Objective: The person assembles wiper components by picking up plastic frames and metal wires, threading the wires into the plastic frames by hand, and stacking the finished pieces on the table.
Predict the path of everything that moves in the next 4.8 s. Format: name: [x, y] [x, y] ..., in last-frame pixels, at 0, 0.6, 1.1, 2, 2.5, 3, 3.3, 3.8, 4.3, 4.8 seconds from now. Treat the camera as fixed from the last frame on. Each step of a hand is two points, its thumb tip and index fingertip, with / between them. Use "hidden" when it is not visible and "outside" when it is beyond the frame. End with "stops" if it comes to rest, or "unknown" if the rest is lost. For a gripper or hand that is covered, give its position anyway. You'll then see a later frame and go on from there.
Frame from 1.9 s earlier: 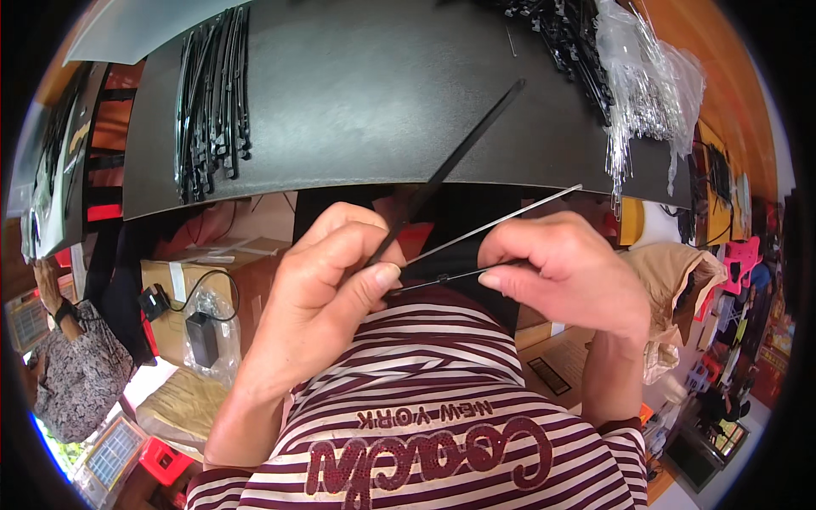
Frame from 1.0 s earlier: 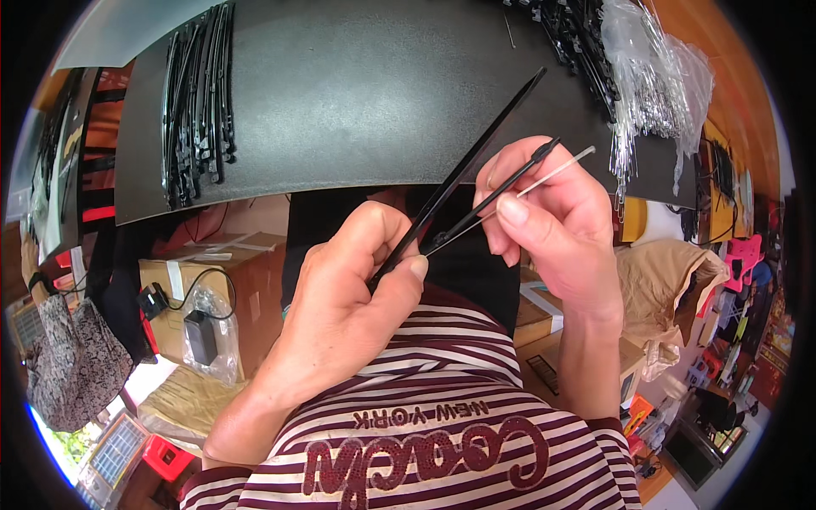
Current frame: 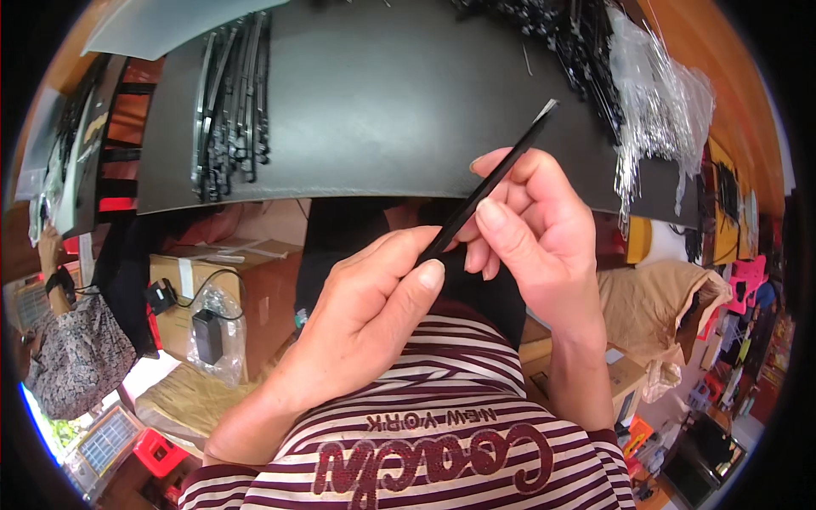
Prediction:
black hinged plastic frame: [477, 198] [203, 130] hidden hidden hidden hidden hidden hidden hidden hidden
black hinged plastic frame: hidden hidden hidden [441, 161] [447, 175] [460, 216] [464, 218] [453, 204] [447, 200] [426, 192]
thin hooked metal wire: hidden hidden hidden hidden hidden hidden hidden [659, 203] [539, 145] [485, 173]
left hand: [428, 261]/[441, 235] [193, 141]/[189, 120] [203, 132]/[196, 111] [448, 175]/[442, 198] [457, 207]/[443, 234] [455, 245]/[456, 249] [457, 244]/[462, 241] [449, 226]/[443, 236] [443, 230]/[436, 236] [426, 229]/[419, 236]
right hand: [487, 207]/[484, 179] [533, 160]/[538, 145] [465, 9]/[483, 12] [450, 277]/[469, 235] [454, 287]/[475, 242] [571, 216]/[570, 218] [642, 177]/[643, 187] [667, 235]/[667, 236] [519, 229]/[515, 232] [466, 228]/[461, 220]

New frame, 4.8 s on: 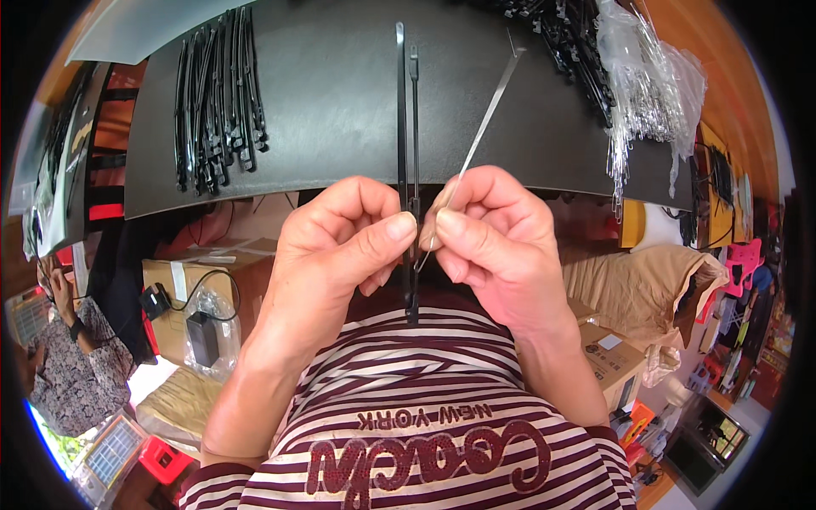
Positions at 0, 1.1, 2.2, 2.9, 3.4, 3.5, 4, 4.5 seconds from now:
black hinged plastic frame: [408, 178] [389, 188] [416, 181] [431, 166] [432, 170] [430, 170] [424, 166] [431, 175]
thin hooked metal wire: [469, 156] [452, 188] [454, 157] [460, 156] [459, 163] [463, 166] [459, 163] [470, 168]
left hand: [409, 217]/[403, 225] [393, 216]/[396, 214] [413, 231]/[410, 223] [416, 233]/[408, 221] [409, 235]/[402, 223] [408, 233]/[402, 225] [405, 221]/[402, 223] [413, 221]/[416, 223]
right hand: [451, 214]/[446, 206] [446, 223]/[446, 221] [438, 193]/[436, 194] [452, 178]/[452, 166] [446, 179]/[445, 166] [442, 176]/[441, 165] [439, 174]/[436, 161] [446, 185]/[447, 181]

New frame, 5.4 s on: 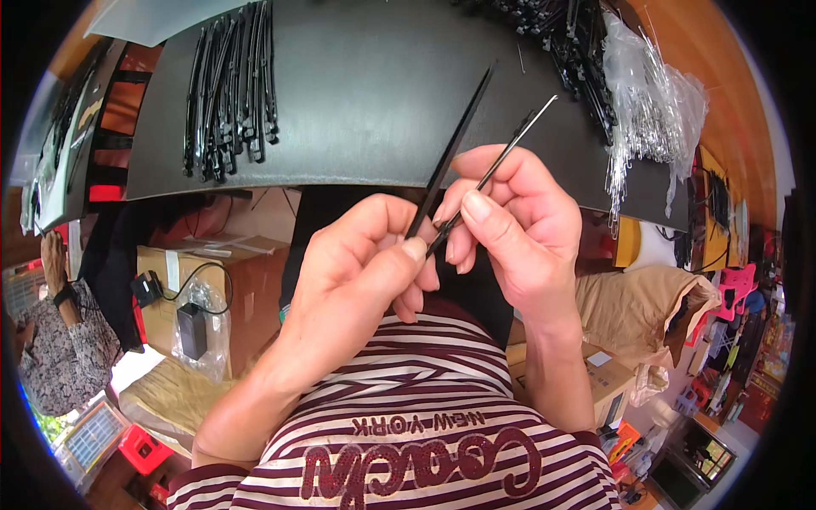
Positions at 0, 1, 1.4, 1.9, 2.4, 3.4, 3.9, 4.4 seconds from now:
black hinged plastic frame: [441, 178] [199, 97] [193, 97] hidden hidden hidden hidden hidden
black hinged plastic frame: hidden hidden hidden hidden [504, 47] [413, 184] [375, 157] [412, 174]
black hinged plastic frame: hidden hidden hidden hidden [499, 62] [425, 68] stops
left hand: [419, 236]/[429, 234] [196, 119]/[194, 102] [187, 124]/[183, 108] [200, 119]/[202, 101] [432, 185]/[439, 179] [461, 193]/[457, 211] [422, 169]/[413, 179] [461, 200]/[442, 202]
right hand: [474, 196]/[463, 173] outside outside [534, 2]/[562, 21] [510, 65]/[518, 101] [474, 253]/[488, 259] [607, 155]/[604, 157] [639, 198]/[635, 206]

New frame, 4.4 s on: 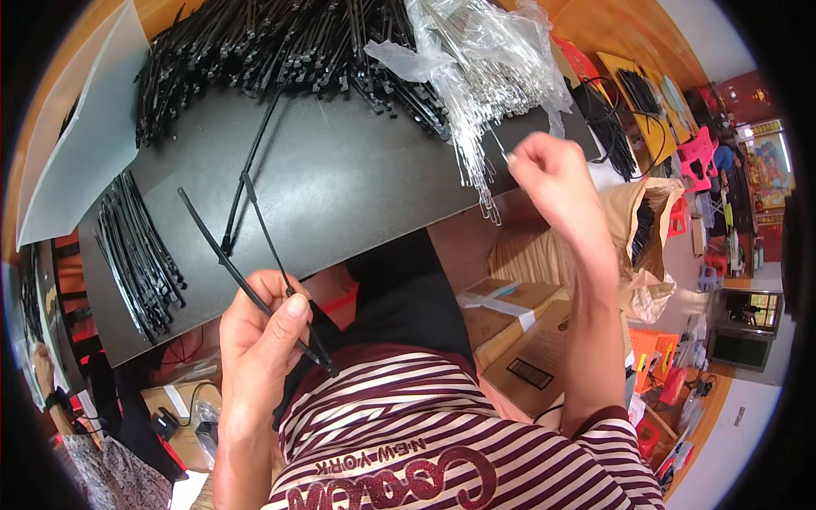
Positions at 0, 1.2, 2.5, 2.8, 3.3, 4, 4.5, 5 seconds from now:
black hinged plastic frame: [258, 291] [255, 313] [230, 347] [218, 353] [199, 369] [222, 340] [268, 310] [270, 303]
thin hooked metal wire: [500, 145] [375, 251] [329, 308] [328, 308] [320, 302] [327, 272] [290, 269] [304, 255]
left hand: [299, 293]/[299, 293] [274, 308]/[294, 301] [261, 360]/[280, 363] [257, 376]/[278, 371] [245, 391]/[267, 375] [266, 356]/[283, 358] [302, 320]/[309, 322] [304, 307]/[309, 306]
right hand: [517, 162]/[520, 171] [381, 250]/[374, 257] [329, 272]/[327, 280] [323, 270]/[322, 279] [315, 264]/[315, 276] [327, 240]/[327, 248] [289, 263]/[292, 266] [287, 307]/[301, 299]

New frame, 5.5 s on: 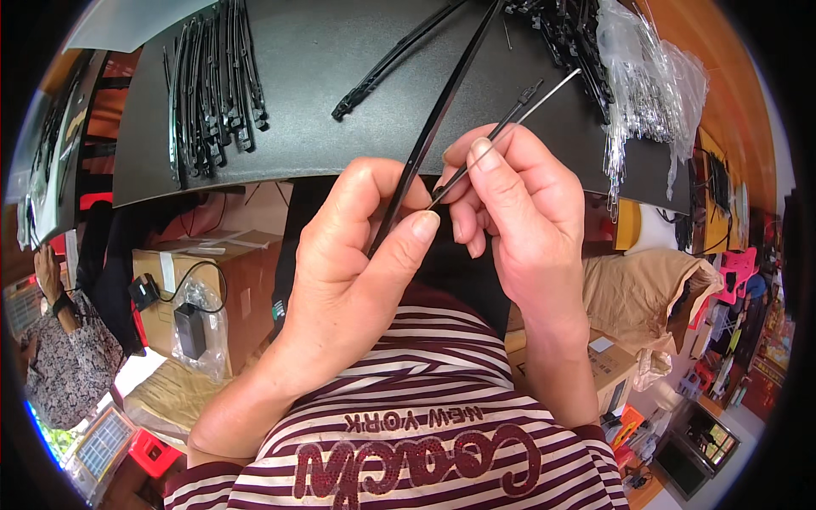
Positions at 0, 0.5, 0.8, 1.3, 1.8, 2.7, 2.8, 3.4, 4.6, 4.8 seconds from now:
black hinged plastic frame: [423, 150] [432, 151] [432, 156] [434, 154] [158, 80] [178, 98] [174, 97] hidden hidden hidden
black hinged plastic frame: [395, 55] [395, 55] [395, 55] [395, 55] [395, 55] [447, 129] [446, 129] [447, 94] [499, 181] [479, 186]
left hand: [433, 221]/[425, 209] [428, 222]/[412, 215] [428, 221]/[412, 217] [421, 213]/[419, 220] [155, 127]/[167, 103] [184, 108]/[171, 83] [177, 109]/[163, 81] [472, 113]/[449, 129] [476, 129]/[486, 161] [462, 138]/[475, 166]
right hand: [483, 146]/[460, 171] [466, 175]/[456, 162] [467, 177]/[460, 171] [460, 193]/[459, 184] [410, 72]/[423, 52] [448, 171]/[465, 123] [448, 169]/[464, 123] [456, 202]/[482, 162] [623, 144]/[621, 153] [631, 155]/[624, 162]

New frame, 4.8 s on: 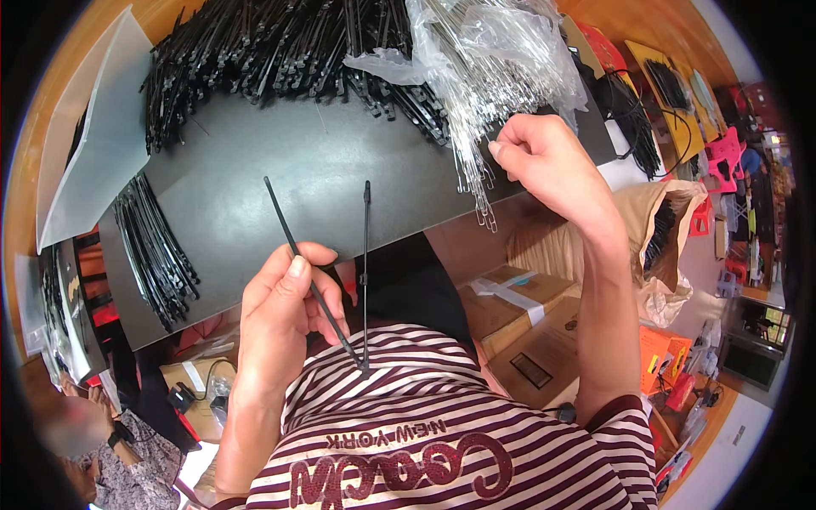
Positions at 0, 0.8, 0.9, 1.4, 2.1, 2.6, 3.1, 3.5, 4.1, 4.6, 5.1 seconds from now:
black hinged plastic frame: [319, 287] [318, 296] [318, 298] [310, 293] [295, 284] [267, 282] [237, 292] [213, 299] [279, 278] [282, 270] [270, 256]
thin hooked metal wire: hidden [517, 167] [523, 178] [527, 175] [376, 211] [330, 284] [320, 266] [316, 254] [308, 259] [312, 243] [319, 242]
left hand: [298, 253]/[331, 256] [299, 264]/[318, 281] [297, 263]/[317, 284] [288, 259]/[310, 277] [273, 258]/[302, 273] [244, 261]/[274, 269] [234, 301]/[265, 295] [239, 341]/[266, 319] [302, 275]/[306, 265] [299, 277]/[321, 263] [289, 274]/[305, 274]
right hand: [504, 147]/[506, 153] [531, 182]/[535, 195] [538, 196]/[543, 207] [542, 202]/[545, 209] [362, 268]/[363, 263] [342, 299]/[340, 284] [332, 302]/[330, 284] [324, 299]/[327, 282] [313, 311]/[314, 305] [308, 288]/[321, 288] [321, 269]/[325, 271]

